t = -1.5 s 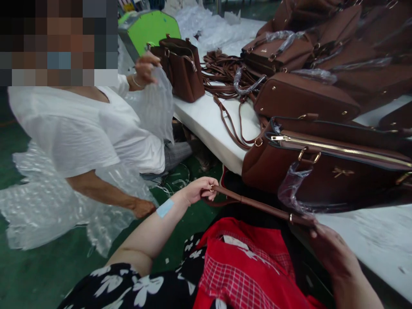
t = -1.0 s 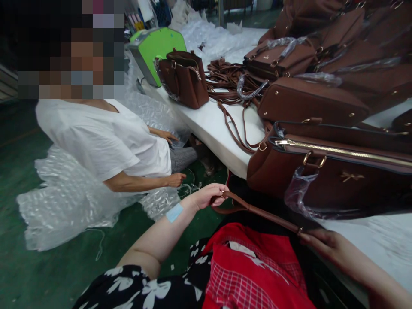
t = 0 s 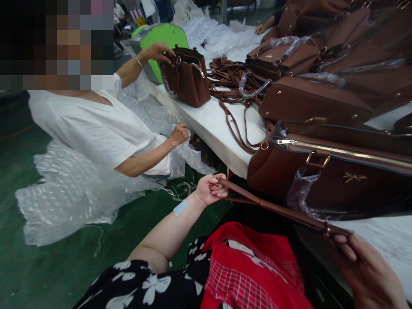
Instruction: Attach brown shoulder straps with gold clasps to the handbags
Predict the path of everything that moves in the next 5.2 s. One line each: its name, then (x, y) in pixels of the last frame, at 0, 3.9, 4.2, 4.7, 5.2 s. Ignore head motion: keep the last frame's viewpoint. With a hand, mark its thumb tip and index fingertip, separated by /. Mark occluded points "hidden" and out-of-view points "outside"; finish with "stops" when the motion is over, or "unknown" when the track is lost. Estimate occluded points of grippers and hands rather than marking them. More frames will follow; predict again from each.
brown shoulder strap with gold clasps: (280, 210) (315, 220) (275, 202) (277, 213) (264, 217)
left hand: (220, 183)/(222, 187) (282, 227)/(277, 231) (266, 197)/(263, 208) (271, 210)/(266, 221) (260, 216)/(255, 225)
right hand: (347, 236)/(343, 239) (285, 229)/(281, 212) (299, 232)/(291, 220) (306, 252)/(301, 231) (282, 216)/(275, 209)

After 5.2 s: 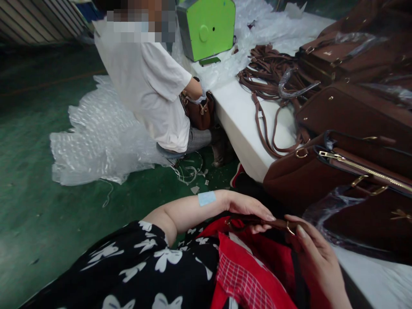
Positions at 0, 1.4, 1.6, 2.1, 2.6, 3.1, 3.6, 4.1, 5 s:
brown shoulder strap with gold clasps: (278, 224) (303, 236) (303, 239) (304, 231) (310, 230) (305, 232) (338, 250) hidden outside
left hand: (277, 223)/(266, 229) (294, 240)/(283, 230) (293, 235)/(283, 246) (272, 220)/(273, 228) (264, 218)/(260, 221) (254, 215)/(255, 210) (283, 205)/(263, 203) outside/(389, 193) (346, 146)/(329, 150)
right hand: (298, 230)/(289, 220) (309, 242)/(309, 232) (317, 243)/(312, 232) (345, 247)/(339, 239) (356, 254)/(351, 244) (360, 258)/(356, 246) (372, 288)/(373, 270) unknown

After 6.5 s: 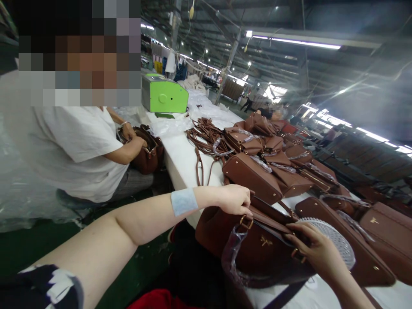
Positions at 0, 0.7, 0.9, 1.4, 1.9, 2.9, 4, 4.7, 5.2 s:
brown shoulder strap with gold clasps: (270, 221) (267, 220) (263, 214) (262, 213) (260, 212) (263, 218) (263, 220) (260, 215) (235, 203)
left hand: (251, 216)/(242, 213) (242, 199)/(239, 205) (233, 200)/(232, 195) (226, 202)/(226, 200) (226, 198)/(227, 199) (224, 205)/(217, 201) (236, 210)/(225, 204) (224, 201)/(223, 192) (214, 205)/(221, 197)
right hand: (286, 234)/(286, 227) (288, 239)/(289, 231) (288, 239)/(289, 231) (287, 238)/(288, 231) (286, 238)/(288, 231) (289, 236)/(291, 231) (289, 238)/(291, 232) (287, 238)/(290, 230) (232, 191)/(229, 188)

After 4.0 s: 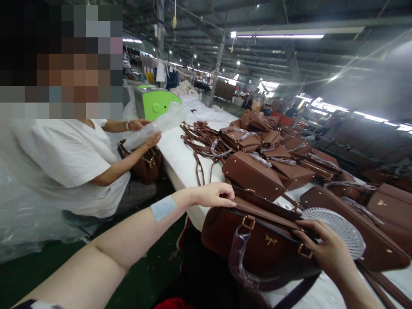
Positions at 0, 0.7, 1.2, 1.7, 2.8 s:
brown shoulder strap with gold clasps: (267, 215) (264, 211) (237, 202) (224, 196) (218, 200)
left hand: (238, 208)/(227, 204) (225, 201)/(224, 193) (216, 206)/(223, 197) (215, 194)/(219, 198) (226, 219)/(216, 207)
right hand: (295, 231)/(297, 225) (294, 231)/(296, 222) (232, 191)/(228, 188) (222, 196)/(218, 193) (219, 199)/(217, 199)

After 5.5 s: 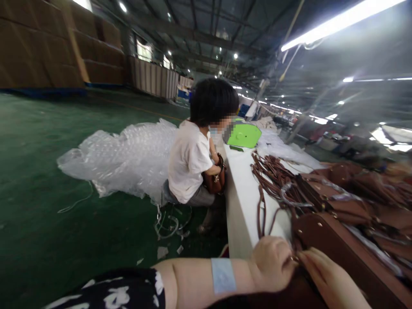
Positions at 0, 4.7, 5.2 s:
brown shoulder strap with gold clasps: (297, 258) outside outside
left hand: (297, 270)/(291, 263) (263, 293)/(276, 282) outside

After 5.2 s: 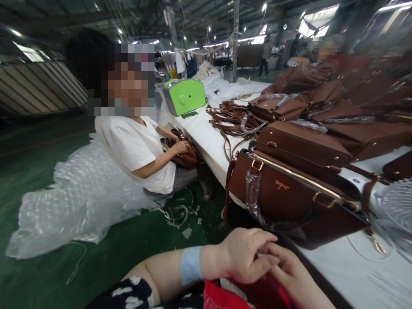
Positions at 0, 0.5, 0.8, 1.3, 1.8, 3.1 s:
brown shoulder strap with gold clasps: (257, 256) (230, 247) (247, 258) (260, 256) (281, 259) (364, 210)
left hand: (272, 253)/(274, 238) (196, 197)/(194, 200) (255, 272)/(261, 250) (256, 263)/(258, 252) (282, 264)/(278, 276) (380, 210)/(354, 209)
right hand: (258, 256)/(258, 267) (269, 287)/(275, 304) (249, 277)/(250, 285) (274, 268)/(265, 262) (286, 258)/(273, 256) (359, 220)/(340, 217)

